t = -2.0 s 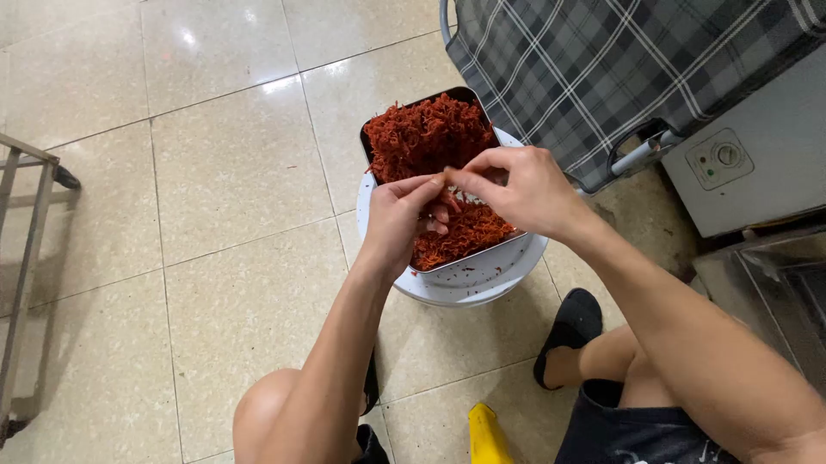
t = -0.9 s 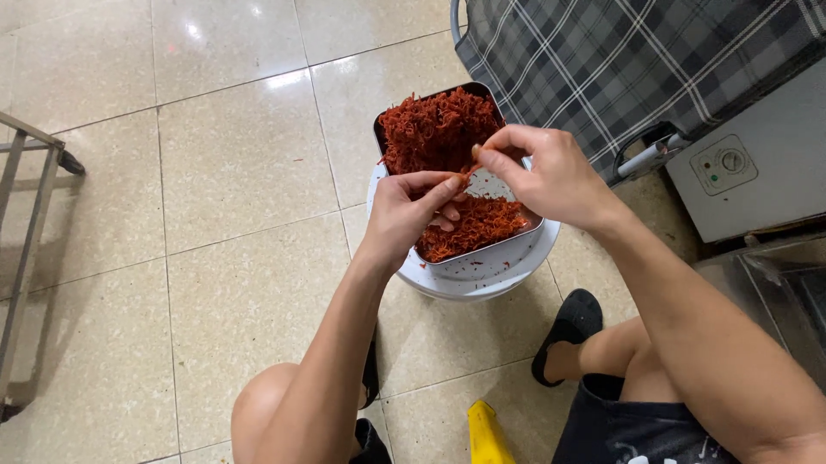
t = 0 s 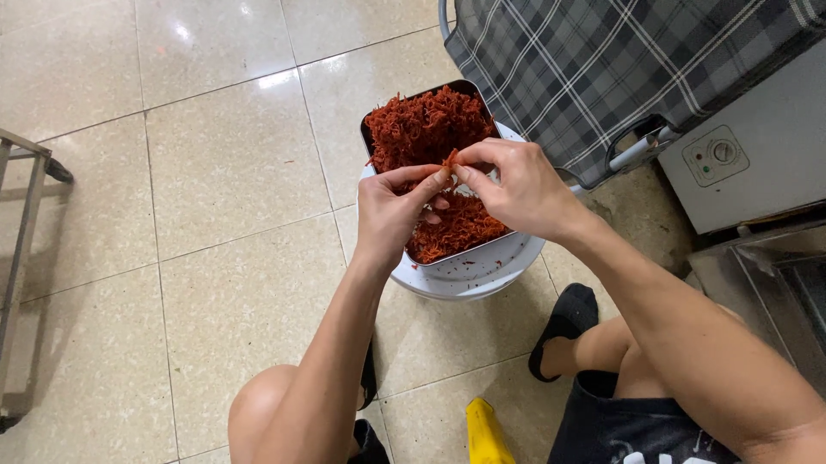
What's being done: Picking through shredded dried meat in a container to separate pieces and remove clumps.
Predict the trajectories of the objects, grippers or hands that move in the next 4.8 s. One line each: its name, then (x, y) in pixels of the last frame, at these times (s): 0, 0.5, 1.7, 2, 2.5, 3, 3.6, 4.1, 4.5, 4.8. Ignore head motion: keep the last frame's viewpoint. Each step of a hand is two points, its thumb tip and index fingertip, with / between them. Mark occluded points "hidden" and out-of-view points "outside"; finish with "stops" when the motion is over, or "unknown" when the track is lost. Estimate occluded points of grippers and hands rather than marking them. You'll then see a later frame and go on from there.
right hand: (461, 170)/(456, 161) (463, 162)/(460, 158) (458, 166)/(455, 159) (474, 146)/(470, 143) (461, 168)/(458, 161) (465, 173)/(456, 166) (477, 149)/(473, 142) (472, 155)/(466, 152) (489, 133)/(483, 124) (461, 156)/(463, 155)

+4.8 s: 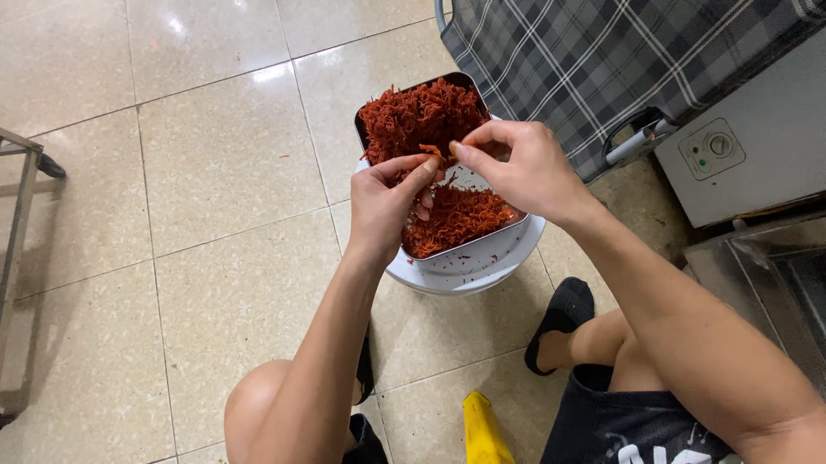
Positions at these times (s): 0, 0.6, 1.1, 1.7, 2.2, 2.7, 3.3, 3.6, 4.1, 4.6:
small clump of red shredded dried meat: (436, 153) (441, 154) (441, 155) (438, 155) (438, 170) (445, 178) (432, 150) (442, 158) (438, 157) (447, 156)
left hand: (429, 165)/(435, 159) (440, 166)/(446, 163) (434, 164)/(441, 161) (435, 163)/(441, 161) (440, 176)/(447, 178) (451, 186)/(452, 187) (430, 161)/(433, 160) (446, 168)/(449, 165) (428, 167)/(432, 160) (444, 167)/(446, 162)
right hand: (458, 150)/(460, 149) (450, 151)/(448, 158) (452, 148)/(445, 152) (461, 151)/(467, 151) (452, 166)/(448, 170) (456, 175)/(458, 182) (473, 138)/(460, 146) (456, 153)/(450, 155) (466, 137)/(460, 140) (453, 164)/(455, 158)

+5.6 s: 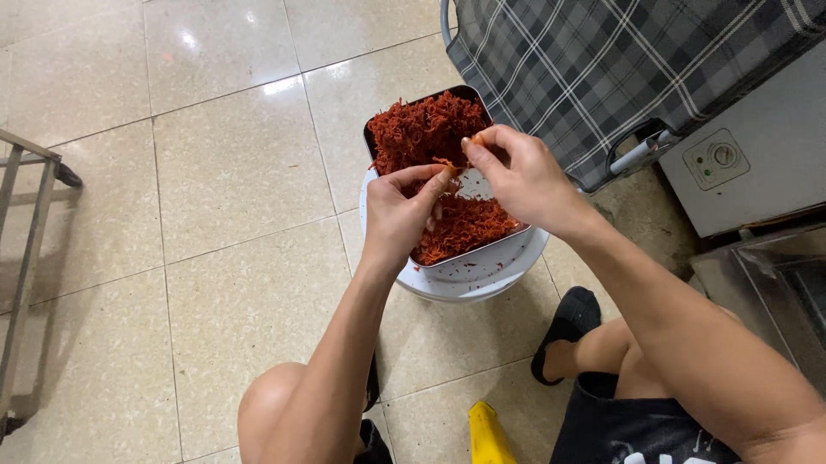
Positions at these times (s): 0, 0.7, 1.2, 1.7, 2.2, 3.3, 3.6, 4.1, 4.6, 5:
small clump of red shredded dried meat: (449, 168) (451, 162) (448, 164) (444, 162) (448, 167) (442, 190) (443, 177) (454, 165) stops
left hand: (446, 174)/(449, 171) (442, 174)/(444, 173) (438, 171)/(444, 170) (435, 167)/(438, 163) (438, 159)/(448, 168) (415, 152)/(447, 163) (428, 174)/(443, 158) (432, 177)/(436, 156) (438, 174)/(443, 170) (433, 173)/(439, 168)
right hand: (466, 148)/(466, 154) (464, 153)/(456, 159) (465, 164)/(456, 152) (461, 168)/(456, 163) (460, 172)/(455, 169) (466, 181)/(460, 170) (460, 183)/(455, 170) (480, 147)/(475, 139) (473, 153)/(466, 154) (470, 168)/(466, 158)

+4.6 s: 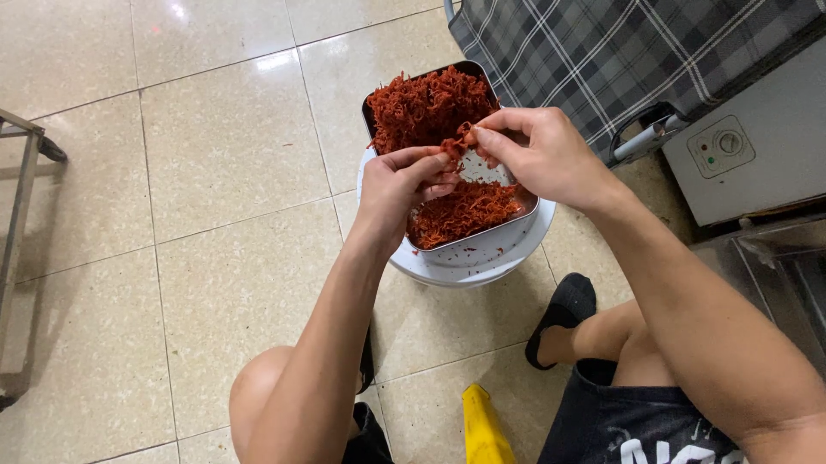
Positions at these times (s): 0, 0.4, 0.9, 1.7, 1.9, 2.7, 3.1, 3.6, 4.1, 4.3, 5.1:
small clump of red shredded dried meat: (456, 146) (454, 147) (455, 148) (442, 147) (444, 144) (450, 146) (456, 148) (455, 150) (438, 160) (437, 165) (433, 173)
left hand: (441, 156)/(446, 151) (436, 155)/(441, 149) (447, 155)/(453, 149) (420, 146)/(425, 131) (422, 148)/(426, 130) (436, 153)/(434, 134) (441, 154)/(439, 139) (438, 155)/(436, 138) (431, 147)/(439, 164) (418, 136)/(444, 163) (425, 148)/(435, 159)
right hand: (478, 134)/(471, 135) (474, 150)/(470, 139) (473, 149)/(468, 143) (471, 156)/(462, 148) (475, 156)/(468, 143) (477, 150)/(474, 137) (475, 149)/(470, 141) (481, 139)/(475, 132) (472, 169)/(471, 157) (461, 161)/(455, 152) (465, 184)/(459, 175)

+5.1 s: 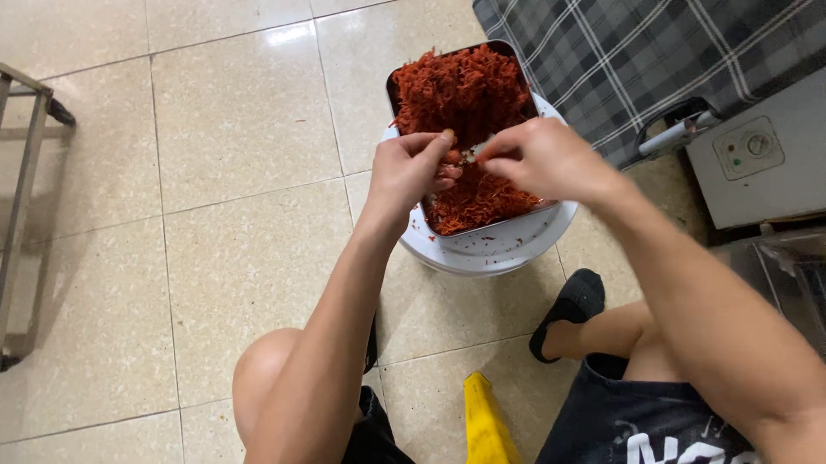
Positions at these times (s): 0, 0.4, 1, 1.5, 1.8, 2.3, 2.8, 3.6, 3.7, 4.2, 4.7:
small clump of red shredded dried meat: (453, 157) (473, 142) (470, 154) (455, 156) (475, 135) (478, 130) (474, 130) (464, 126) (462, 127) (476, 132) (476, 129)
left hand: (446, 130)/(455, 143) (468, 149)/(473, 143) (465, 155)/(455, 155) (448, 118)/(473, 122) (468, 140)/(470, 124) (467, 139)/(468, 124) (458, 133)/(463, 119) (446, 128)/(448, 109) (445, 128)/(448, 110) (464, 137)/(470, 133) (462, 137)/(470, 134)
right hand: (486, 170)/(479, 160) (490, 146)/(481, 142) (498, 150)/(500, 143) (476, 158)/(472, 144) (487, 137)/(480, 127) (487, 135)/(483, 130) (492, 126)/(487, 123) (505, 113)/(501, 103) (504, 113)/(498, 104) (506, 112)/(501, 107) (495, 130)/(493, 123)

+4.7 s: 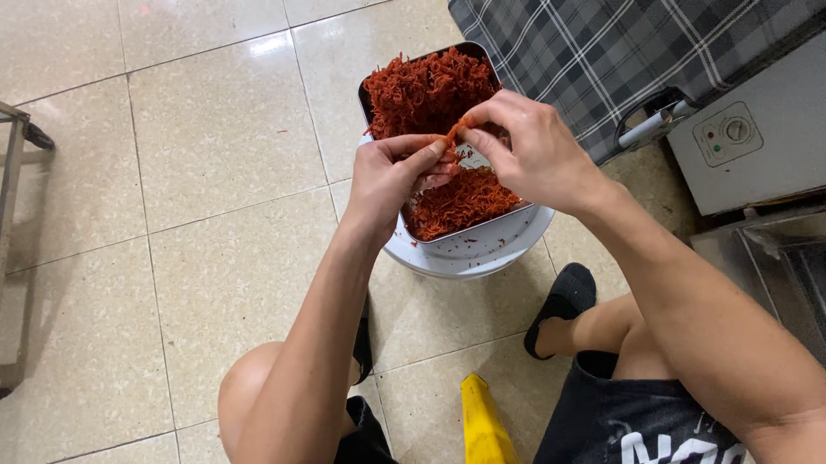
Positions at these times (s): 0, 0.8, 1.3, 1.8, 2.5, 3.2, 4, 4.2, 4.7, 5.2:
small clump of red shredded dried meat: (452, 135) (449, 141) (442, 145) (434, 141) (440, 137) (448, 141) (429, 163) (434, 158) (449, 130) (454, 137)
left hand: (438, 144)/(446, 140) (436, 147)/(440, 127) (430, 146)/(440, 139) (419, 134)/(433, 127) (420, 135)/(435, 127) (446, 143)/(450, 142) (390, 110)/(446, 133) (405, 113)/(452, 134) (432, 143)/(442, 133) (439, 144)/(438, 107)
right hand: (469, 136)/(467, 129) (476, 128)/(473, 121) (477, 118)/(473, 108) (464, 150)/(459, 142) (465, 154)/(458, 145) (464, 155)/(459, 147) (441, 173)/(442, 155) (450, 164)/(448, 152) (478, 120)/(478, 115) (468, 134)/(466, 125)

